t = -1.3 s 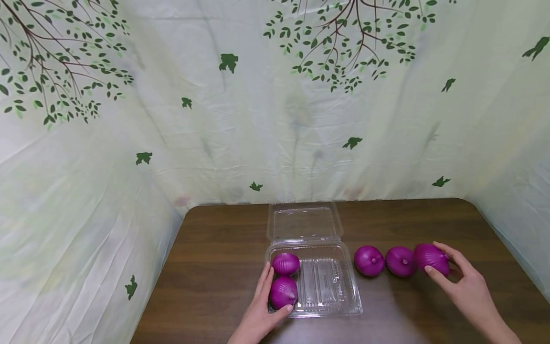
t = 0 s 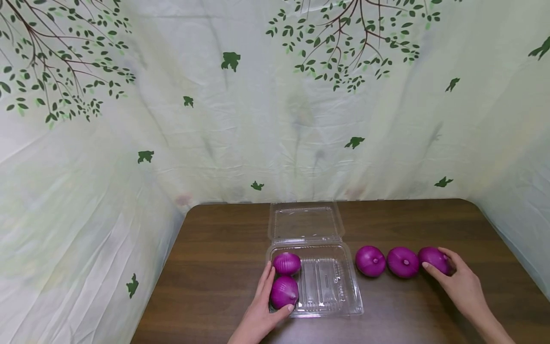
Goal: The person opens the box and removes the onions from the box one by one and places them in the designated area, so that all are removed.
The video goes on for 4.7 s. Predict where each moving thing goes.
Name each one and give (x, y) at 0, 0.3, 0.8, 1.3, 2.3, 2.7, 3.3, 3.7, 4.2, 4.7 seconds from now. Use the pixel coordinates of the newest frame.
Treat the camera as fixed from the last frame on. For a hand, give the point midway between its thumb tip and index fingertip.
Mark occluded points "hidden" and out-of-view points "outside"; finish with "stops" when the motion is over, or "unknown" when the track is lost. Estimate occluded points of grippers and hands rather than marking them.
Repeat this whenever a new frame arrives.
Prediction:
purple onion: (284, 292) (284, 292) (284, 292) (284, 292) (284, 292) (285, 293) (286, 292) (288, 292) (293, 290) (303, 291)
right hand: (424, 256) (429, 256) (408, 260) (364, 273) (295, 289) (281, 286) (275, 288) (277, 289) (283, 288) (294, 286)

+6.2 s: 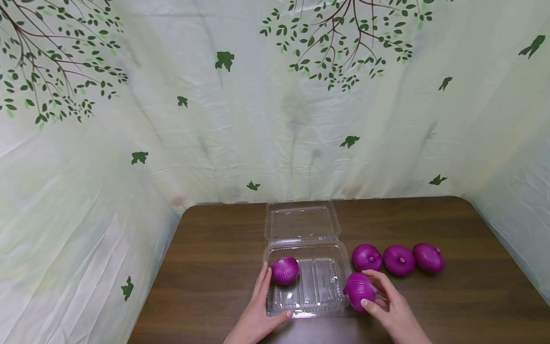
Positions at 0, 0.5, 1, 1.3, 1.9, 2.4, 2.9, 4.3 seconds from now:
purple onion: (361, 291) (379, 290) (381, 295) (381, 298) (381, 298) (383, 298) (380, 292) (379, 292)
right hand: (353, 285) (368, 283) (368, 289) (367, 293) (373, 297) (374, 298) (371, 293) (321, 276)

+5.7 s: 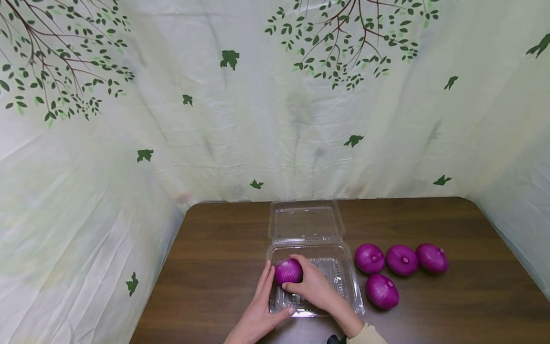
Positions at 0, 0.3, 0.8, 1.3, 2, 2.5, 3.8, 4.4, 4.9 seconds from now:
purple onion with pale streaks: (289, 273) (290, 273) (299, 269) (306, 271) (321, 279) (331, 282) (373, 283) (396, 287) (415, 287)
right hand: (278, 269) (280, 270) (289, 268) (296, 271) (312, 280) (321, 283) (360, 280) (384, 283) (401, 285)

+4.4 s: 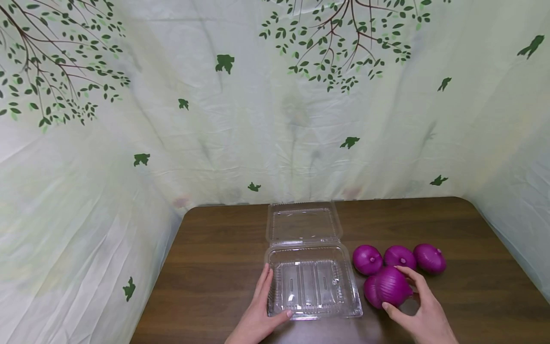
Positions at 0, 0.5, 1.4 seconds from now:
purple onion with pale streaks: (393, 288) (412, 288) (417, 295)
right hand: (381, 284) (398, 286) (405, 293)

